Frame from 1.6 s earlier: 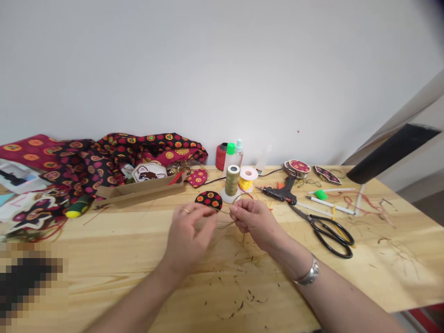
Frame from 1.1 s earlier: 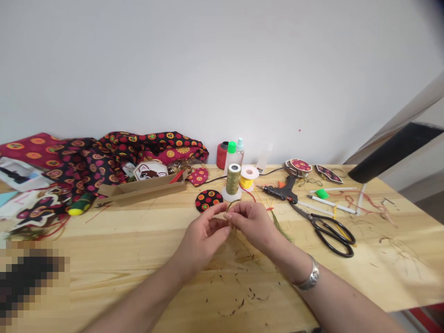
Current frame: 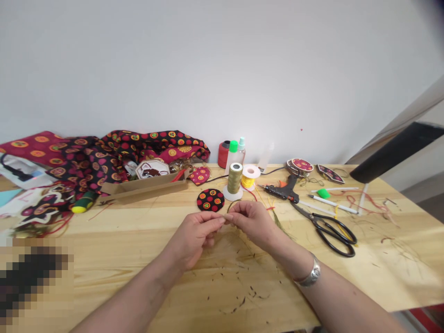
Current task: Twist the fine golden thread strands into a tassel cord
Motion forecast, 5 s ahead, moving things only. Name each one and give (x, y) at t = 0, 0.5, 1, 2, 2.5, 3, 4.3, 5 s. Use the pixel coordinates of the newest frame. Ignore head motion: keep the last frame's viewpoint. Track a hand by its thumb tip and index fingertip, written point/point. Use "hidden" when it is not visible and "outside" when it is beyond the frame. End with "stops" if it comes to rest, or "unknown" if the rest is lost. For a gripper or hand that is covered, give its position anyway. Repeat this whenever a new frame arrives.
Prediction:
left hand: (227, 219)/(229, 223) (227, 221)/(229, 222) (224, 218)/(224, 220) (221, 210)/(220, 216) (221, 213)/(218, 219) (229, 220)/(228, 230) (224, 216)/(225, 221) (224, 215)/(223, 222)
right hand: (226, 214)/(230, 222) (225, 213)/(230, 222) (227, 210)/(229, 222) (225, 233)/(221, 233) (232, 208)/(229, 210) (229, 206)/(232, 216) (228, 210)/(226, 222) (229, 214)/(223, 219)

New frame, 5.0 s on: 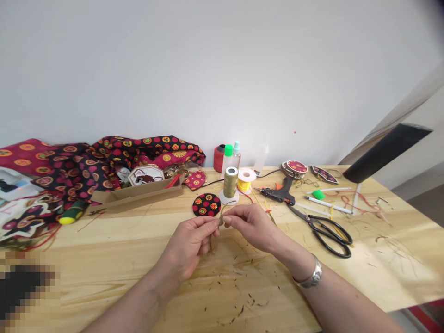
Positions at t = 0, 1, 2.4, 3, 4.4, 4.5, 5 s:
left hand: (221, 220)/(220, 228) (220, 220)/(221, 229) (230, 234)/(236, 238) (218, 218)/(222, 208) (222, 224)/(223, 225) stops
right hand: (226, 219)/(220, 225) (227, 220)/(224, 224) (227, 214)/(231, 220) (226, 217)/(227, 222) stops

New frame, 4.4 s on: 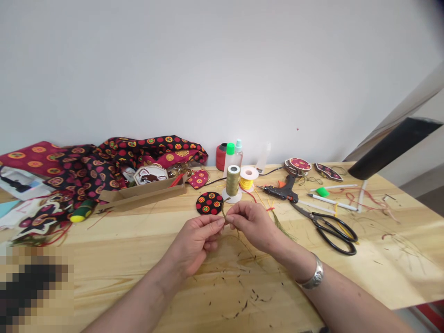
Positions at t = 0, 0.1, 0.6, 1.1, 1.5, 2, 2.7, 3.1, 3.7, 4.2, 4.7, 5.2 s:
left hand: (225, 221)/(226, 223) (226, 222)/(226, 224) (225, 222)/(225, 224) (221, 217)/(220, 220) (219, 213)/(219, 217) (219, 215)/(216, 220) (228, 222)/(228, 229) (224, 219)/(224, 222) (224, 219)/(222, 224) (226, 220)/(223, 226) (224, 217)/(226, 215) (226, 221)/(226, 226)
right hand: (230, 217)/(228, 222) (229, 217)/(229, 222) (229, 217)/(228, 221) (233, 213)/(224, 215) (229, 222)/(229, 228) (224, 240)/(226, 243) (227, 213)/(230, 218) (228, 209)/(219, 213) (229, 218)/(222, 222) (227, 217)/(226, 223) (231, 214)/(233, 222) (234, 212)/(235, 220)

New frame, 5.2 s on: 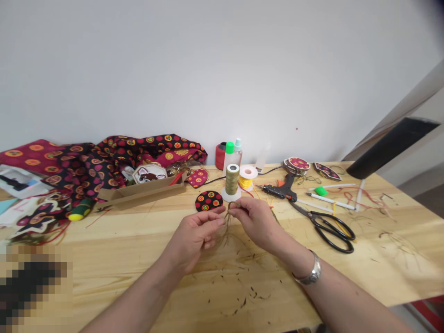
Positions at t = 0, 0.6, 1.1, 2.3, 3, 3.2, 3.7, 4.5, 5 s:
left hand: (225, 220)/(225, 224) (227, 227)/(233, 229) (227, 228)/(231, 228) (228, 224)/(231, 219) (225, 218)/(227, 225) (224, 218)/(225, 224) (224, 219)/(225, 221) (221, 215)/(221, 218) (222, 215)/(221, 218)
right hand: (233, 210)/(234, 218) (230, 213)/(231, 219) (228, 211)/(230, 216) (228, 216)/(227, 221) (228, 216)/(228, 221) (227, 215)/(227, 221) (226, 214)/(227, 219) (231, 213)/(222, 219) (230, 214)/(234, 225)

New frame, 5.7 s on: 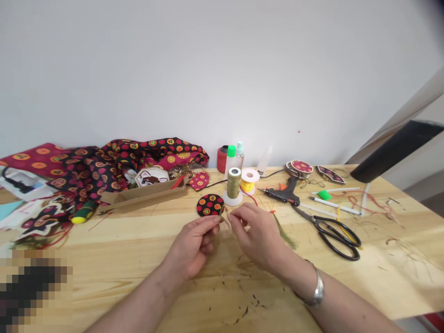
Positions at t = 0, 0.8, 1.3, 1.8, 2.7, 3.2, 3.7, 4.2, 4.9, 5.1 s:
golden thread strands: (224, 216) (230, 221) (230, 225) (237, 226) (229, 223) (232, 219) (226, 215) stops
left hand: (220, 218)/(217, 225) (231, 228)/(229, 237) (231, 231)/(228, 242) (235, 237)/(232, 246) (231, 228)/(228, 236) (230, 229)/(229, 236) (226, 222)/(225, 226) (228, 224)/(226, 232) stops
right hand: (231, 221)/(229, 225) (231, 209)/(229, 220) (228, 217)/(231, 223) (237, 205)/(244, 221) (226, 219)/(231, 223) (242, 193)/(237, 209) (226, 218)/(221, 227) (227, 219)/(227, 227) (228, 215)/(230, 226) (227, 220)/(226, 227)

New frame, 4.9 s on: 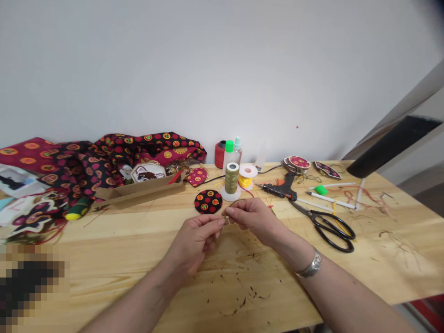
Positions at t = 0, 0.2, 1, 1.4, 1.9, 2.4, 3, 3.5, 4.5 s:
left hand: (226, 220)/(225, 225) (225, 219)/(225, 224) (226, 219)/(229, 222) (223, 217)/(224, 218) (230, 227)/(231, 231) (227, 227)/(233, 228) (226, 227)/(234, 228) (207, 209)/(208, 197) (226, 225)/(231, 220)

